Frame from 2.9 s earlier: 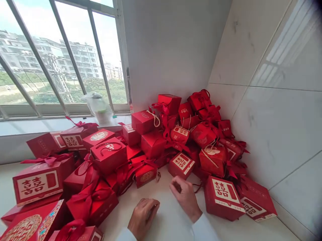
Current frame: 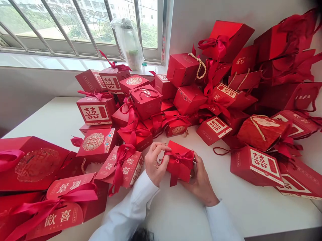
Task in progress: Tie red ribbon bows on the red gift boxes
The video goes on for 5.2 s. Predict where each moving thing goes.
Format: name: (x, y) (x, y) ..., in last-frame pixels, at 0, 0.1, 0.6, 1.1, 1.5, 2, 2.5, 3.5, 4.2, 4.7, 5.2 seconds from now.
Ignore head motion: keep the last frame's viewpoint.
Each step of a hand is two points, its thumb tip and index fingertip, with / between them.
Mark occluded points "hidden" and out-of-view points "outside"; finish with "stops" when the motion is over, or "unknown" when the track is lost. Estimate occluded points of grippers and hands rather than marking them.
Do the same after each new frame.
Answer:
red gift box with ribbon bow and gold rope handle: (180, 161) (178, 162) (181, 165) (181, 166) (180, 166) (181, 165) (180, 166) (180, 166) (185, 167) (197, 161) (194, 160)
left hand: (166, 153)/(170, 151) (163, 153)/(169, 151) (163, 153)/(169, 148) (164, 152)/(170, 149) (163, 153)/(171, 149) (164, 153)/(172, 151) (168, 154)/(173, 149) (168, 156)/(171, 149) (162, 148)/(168, 147) (176, 158)/(180, 148) (178, 159)/(182, 149)

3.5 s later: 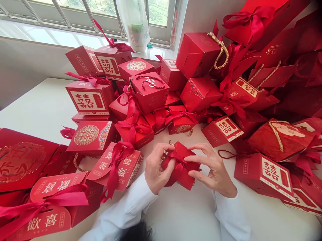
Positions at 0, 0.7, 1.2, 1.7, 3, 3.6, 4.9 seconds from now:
red gift box with ribbon bow and gold rope handle: (181, 165) (181, 169) (193, 164) (193, 164) (202, 160) (191, 160) (178, 164)
left hand: (171, 158)/(175, 151) (165, 149)/(171, 147) (180, 163)/(184, 150) (183, 166)/(187, 152) (178, 158)/(172, 146) (191, 179)/(176, 138) (164, 160)/(172, 152)
right hand: (190, 170)/(187, 159) (182, 185)/(191, 144) (202, 183)/(214, 134) (207, 179)/(214, 132) (201, 171)/(215, 134) (191, 173)/(204, 132) (200, 168)/(202, 169)

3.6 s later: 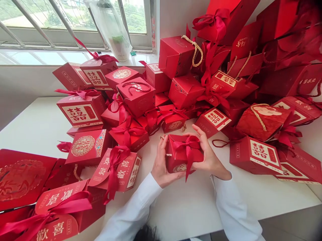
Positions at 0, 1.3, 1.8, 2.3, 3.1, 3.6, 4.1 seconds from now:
red gift box with ribbon bow and gold rope handle: (184, 153) (172, 158) (171, 159) (172, 153) (181, 156) (181, 156) (184, 157)
left hand: (186, 171)/(168, 136) (159, 157)/(167, 149) (159, 160)/(161, 145) (171, 164)/(157, 133) (180, 169)/(167, 147) (179, 168)/(166, 144) (184, 173)/(168, 138)
right hand: (184, 165)/(193, 126) (191, 158)/(192, 158) (191, 152)/(192, 145) (195, 145)/(194, 142) (196, 144)/(192, 141) (196, 144)/(193, 145) (191, 139)/(190, 144)

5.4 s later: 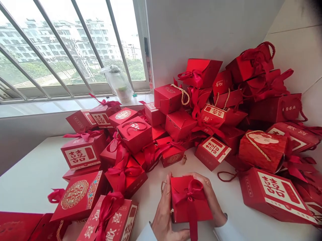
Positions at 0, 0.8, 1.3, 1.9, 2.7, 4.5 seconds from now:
red gift box with ribbon bow and gold rope handle: (190, 198) (192, 203) (192, 204) (187, 196) (185, 191) hidden
left hand: (192, 230)/(167, 179) (196, 228)/(166, 174) (195, 220)/(176, 177) unknown
right hand: (194, 173)/(184, 176) (201, 168)/(184, 169) (204, 167)/(184, 173) (206, 167)/(186, 166) (203, 172)/(186, 164) unknown

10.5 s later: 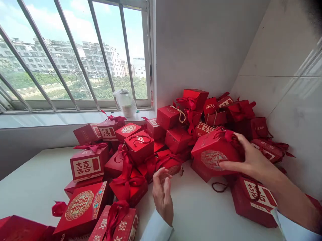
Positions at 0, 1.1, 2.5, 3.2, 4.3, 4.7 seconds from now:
red gift box with ribbon bow and dark red cord handle: (216, 154) (185, 193) (185, 195) (187, 194) (184, 197) (186, 197)
left hand: (166, 179)/(166, 172) (178, 205)/(175, 173) (176, 186)/(174, 186) (183, 193)/(183, 195) (177, 182)/(186, 202) (180, 187)/(181, 218)
right hand: (219, 159)/(223, 133) (209, 173)/(194, 171) (196, 204)/(194, 209) (195, 195)/(194, 197) (191, 190)/(186, 191) (197, 192)/(195, 197)

